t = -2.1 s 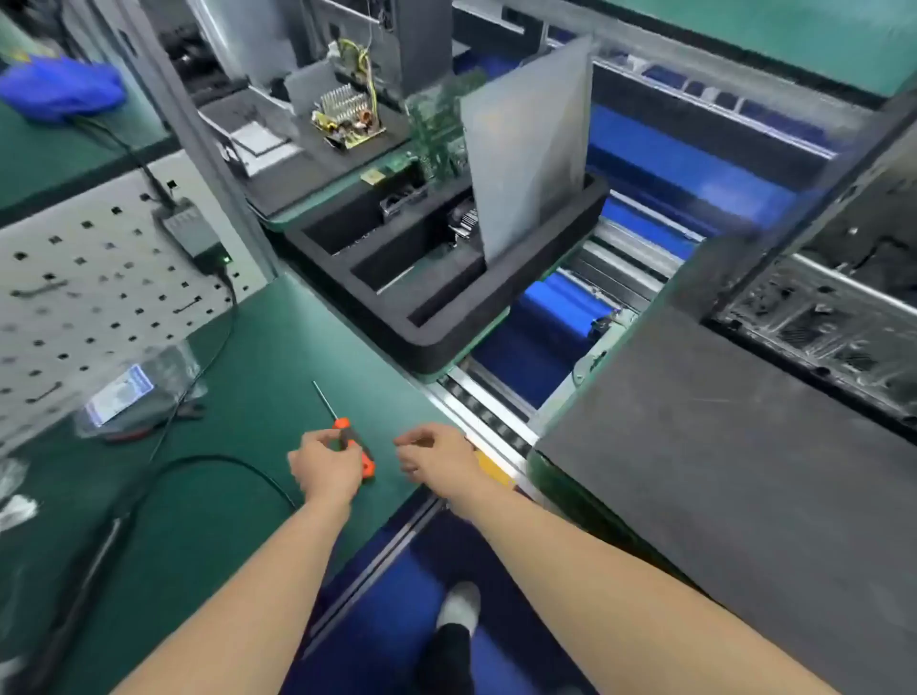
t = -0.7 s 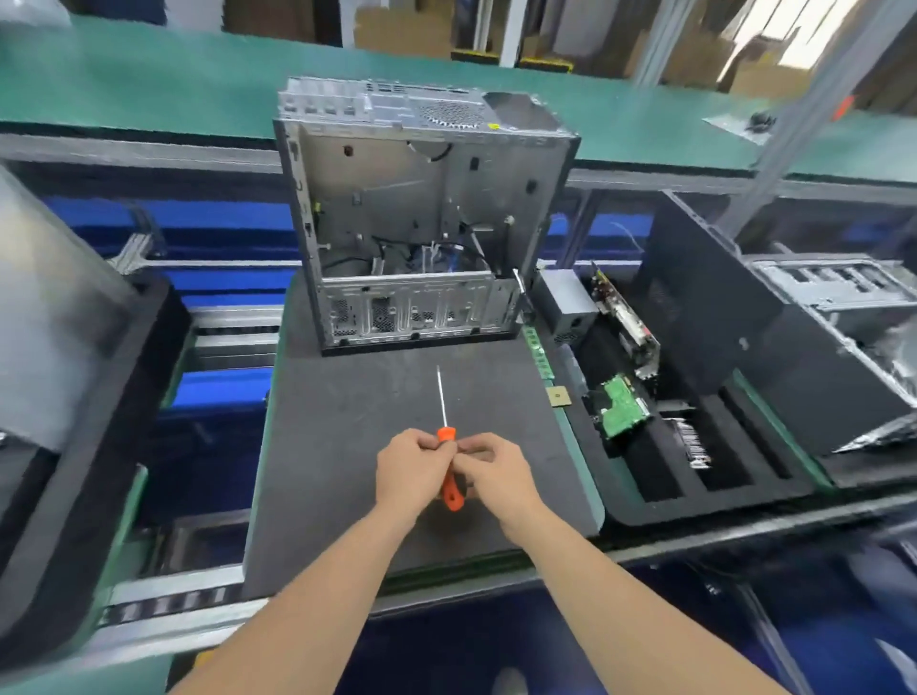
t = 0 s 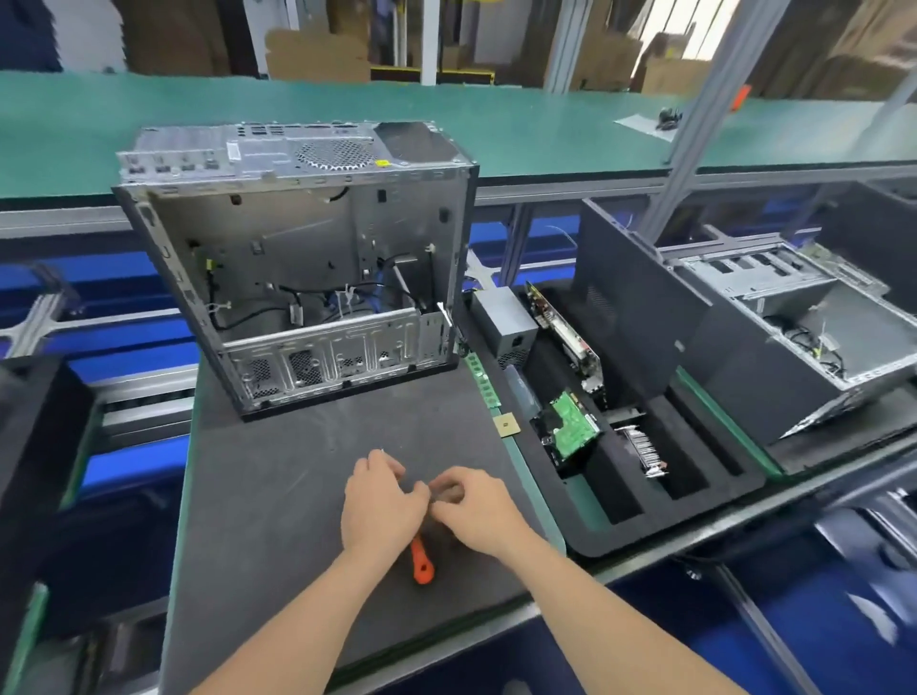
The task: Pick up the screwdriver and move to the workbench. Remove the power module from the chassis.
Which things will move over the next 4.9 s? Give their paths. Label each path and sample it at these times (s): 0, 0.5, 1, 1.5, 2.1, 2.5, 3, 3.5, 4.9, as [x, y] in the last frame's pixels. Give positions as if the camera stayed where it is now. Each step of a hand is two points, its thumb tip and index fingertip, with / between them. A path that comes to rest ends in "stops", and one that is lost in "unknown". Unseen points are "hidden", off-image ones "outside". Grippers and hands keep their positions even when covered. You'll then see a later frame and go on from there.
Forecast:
orange and black screwdriver: [415, 546] [382, 455] stops
gray metal power supply module: [504, 321] [504, 321] [504, 321] [504, 321] [504, 321] [504, 321] [505, 328] [511, 320] [528, 453]
green motherboard: [565, 337] [565, 337] [575, 341] [593, 334] [592, 332] [606, 334] stops
left hand: [420, 484]/[402, 474] [514, 359]/[515, 342] [549, 335]/[546, 309] [586, 327]/[595, 294] [598, 320]/[603, 298] [530, 305]/[534, 285] [488, 314]/[485, 309] [486, 314]/[487, 307] [441, 465]/[443, 464]
right hand: [434, 506]/[429, 490] [528, 317]/[520, 311] [555, 327]/[563, 310] [596, 299]/[602, 281] [605, 302]/[603, 283] [544, 299]/[543, 278] [520, 345]/[468, 291] [527, 327]/[489, 288] [567, 476]/[539, 390]

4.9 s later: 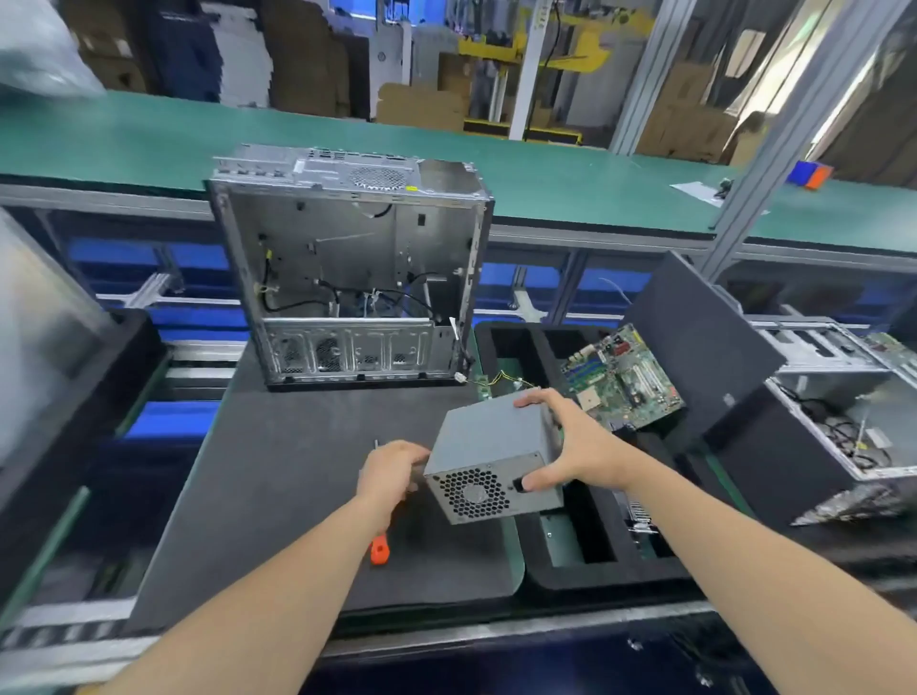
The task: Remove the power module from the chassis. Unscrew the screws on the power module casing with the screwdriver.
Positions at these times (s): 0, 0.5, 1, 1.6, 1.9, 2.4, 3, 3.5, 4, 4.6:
orange and black screwdriver: [380, 537] [323, 473] [277, 479] [281, 484] [281, 484] [281, 484] [273, 480] [353, 407] [443, 406] [433, 413]
gray metal power supply module: [491, 459] [441, 462] [412, 480] [415, 486] [388, 494] stops
left hand: [419, 460]/[421, 460] [326, 480]/[316, 481] [283, 487]/[264, 482] [375, 439]/[388, 443] [344, 443]/[357, 450] [338, 431]/[338, 447] [270, 455]/[269, 467] [342, 382]/[343, 391] [338, 444]/[342, 445] [339, 449]/[335, 448]
right hand: [520, 486]/[515, 405] [472, 505]/[476, 421] [448, 551]/[442, 455] [453, 443]/[452, 439] [420, 428]/[426, 452] [432, 416]/[433, 430] [403, 395]/[415, 407] [343, 397]/[365, 409] [431, 430]/[431, 423] [425, 447]/[419, 434]

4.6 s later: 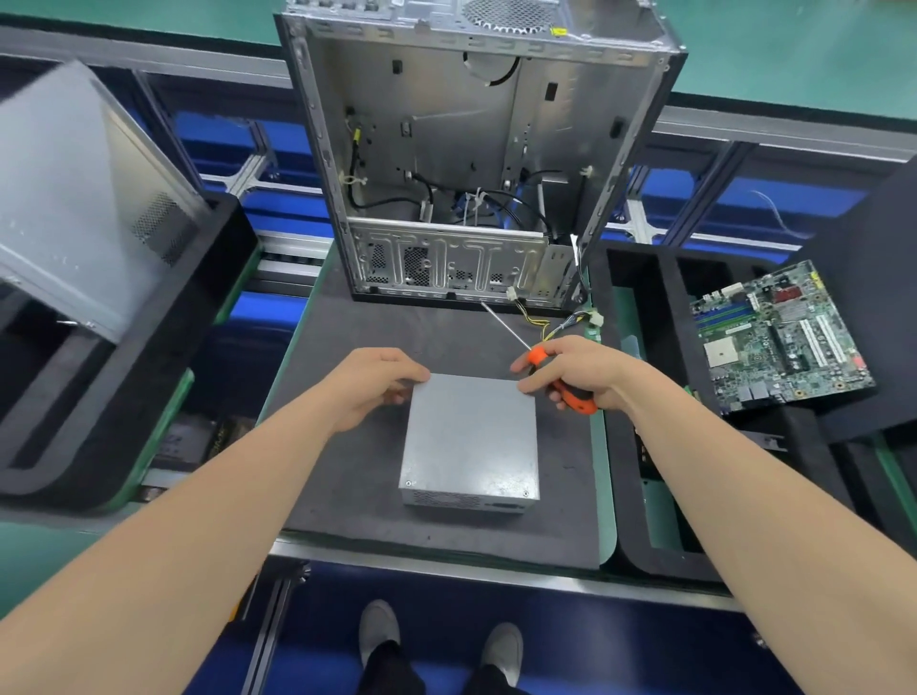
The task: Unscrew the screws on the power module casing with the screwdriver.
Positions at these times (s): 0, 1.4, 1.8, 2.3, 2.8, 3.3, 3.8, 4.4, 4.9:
orange and black screwdriver: [540, 358] [463, 281] [444, 297] [436, 302] [423, 308] [426, 315] [430, 321] [543, 370] [540, 332]
gray metal power supply module: [471, 441] [471, 441] [471, 441] [471, 441] [471, 441] [471, 441] [471, 441] [471, 442] [479, 371]
left hand: [426, 381]/[421, 380] [420, 347]/[433, 341] [426, 361]/[436, 360] [416, 360]/[432, 363] [414, 361]/[428, 368] [424, 345]/[440, 348] [423, 358]/[436, 350] [413, 512]/[447, 375] [448, 342]/[445, 339]
right hand: [523, 394]/[516, 376] [464, 248]/[486, 233] [436, 268]/[456, 247] [422, 277]/[444, 251] [404, 296]/[435, 265] [411, 302]/[433, 286] [475, 305]/[442, 320] [558, 362]/[583, 378] [540, 342]/[521, 364]

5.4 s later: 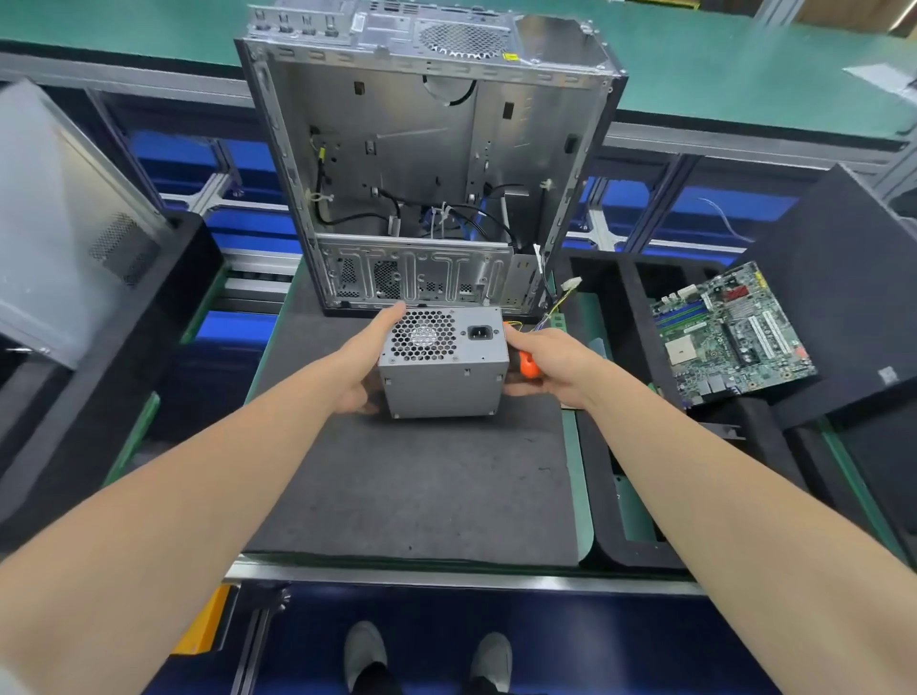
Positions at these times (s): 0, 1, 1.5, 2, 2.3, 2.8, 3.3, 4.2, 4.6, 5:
orange and black screwdriver: [526, 363] [484, 354] [454, 321] [399, 292] [396, 290] [395, 290] [372, 294] [362, 308] [368, 312] [369, 312]
gray metal power supply module: [444, 360] [418, 413] [423, 423] stops
left hand: [414, 299]/[403, 334] [373, 367]/[386, 357] [369, 374]/[376, 378] [349, 368]/[375, 364] [349, 368]/[379, 361] [349, 370]/[378, 363] [349, 368]/[378, 363] [376, 346]/[384, 345] stops
right hand: [495, 325]/[491, 354] [486, 374]/[481, 370] [462, 307]/[483, 294] [394, 259]/[419, 257] [388, 257]/[413, 251] [384, 256]/[409, 250] [348, 274]/[383, 253] [327, 270]/[369, 280] [373, 306]/[347, 305] [328, 261]/[361, 256]

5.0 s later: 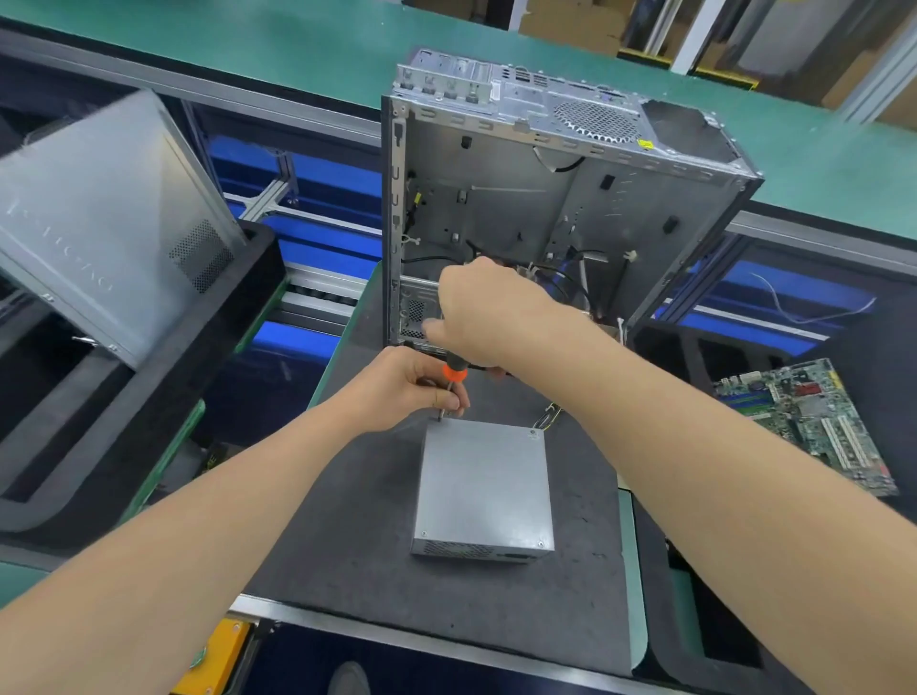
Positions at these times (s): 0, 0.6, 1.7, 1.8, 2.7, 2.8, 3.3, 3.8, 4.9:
right hand: [427, 315]/[465, 317] [450, 360]/[444, 350] [412, 301]/[482, 312] [431, 315]/[476, 314] [440, 323]/[474, 325] [450, 343]/[465, 334] [419, 349]/[449, 324] [470, 344]/[454, 350] [417, 342]/[454, 322]

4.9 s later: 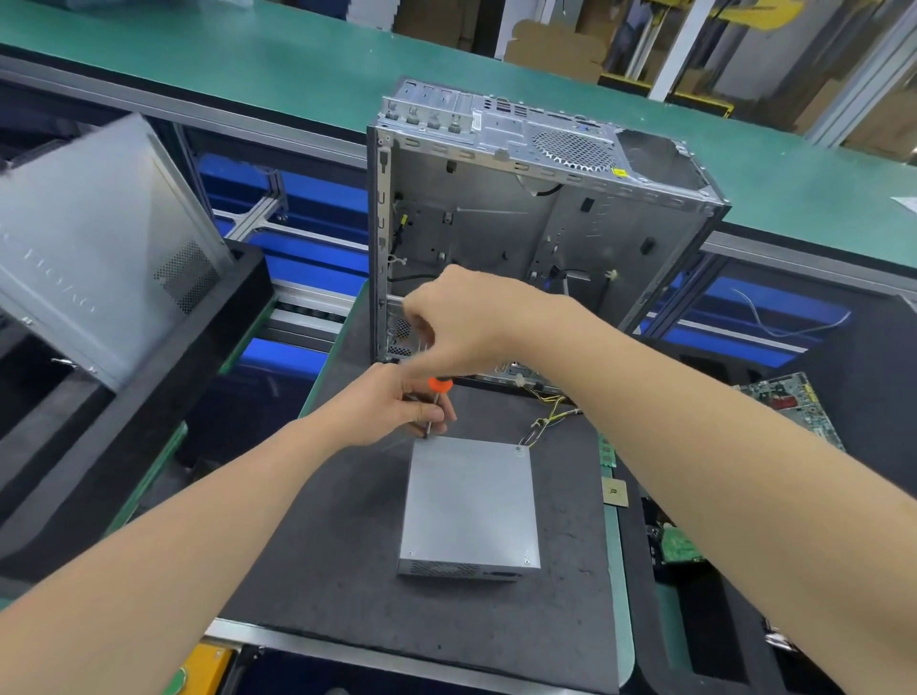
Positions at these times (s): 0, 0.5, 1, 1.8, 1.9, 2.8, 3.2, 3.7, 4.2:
orange and black screwdriver: [440, 383] [437, 382] [443, 383] [437, 382] [439, 382] [441, 385] [447, 386] [464, 381] [452, 386]
left hand: [438, 412]/[449, 417] [440, 407]/[456, 401] [436, 400]/[447, 403] [431, 402]/[447, 407] [432, 401]/[446, 408] [437, 406]/[449, 410] [419, 435]/[426, 431] [433, 435]/[432, 439] [407, 424]/[425, 435]
right hand: [402, 362]/[438, 343] [444, 370]/[433, 372] [397, 330]/[450, 324] [399, 350]/[431, 340] [404, 309]/[446, 310] [400, 339]/[451, 340] [449, 386]/[444, 370] [469, 377]/[460, 365] [452, 374]/[448, 365]

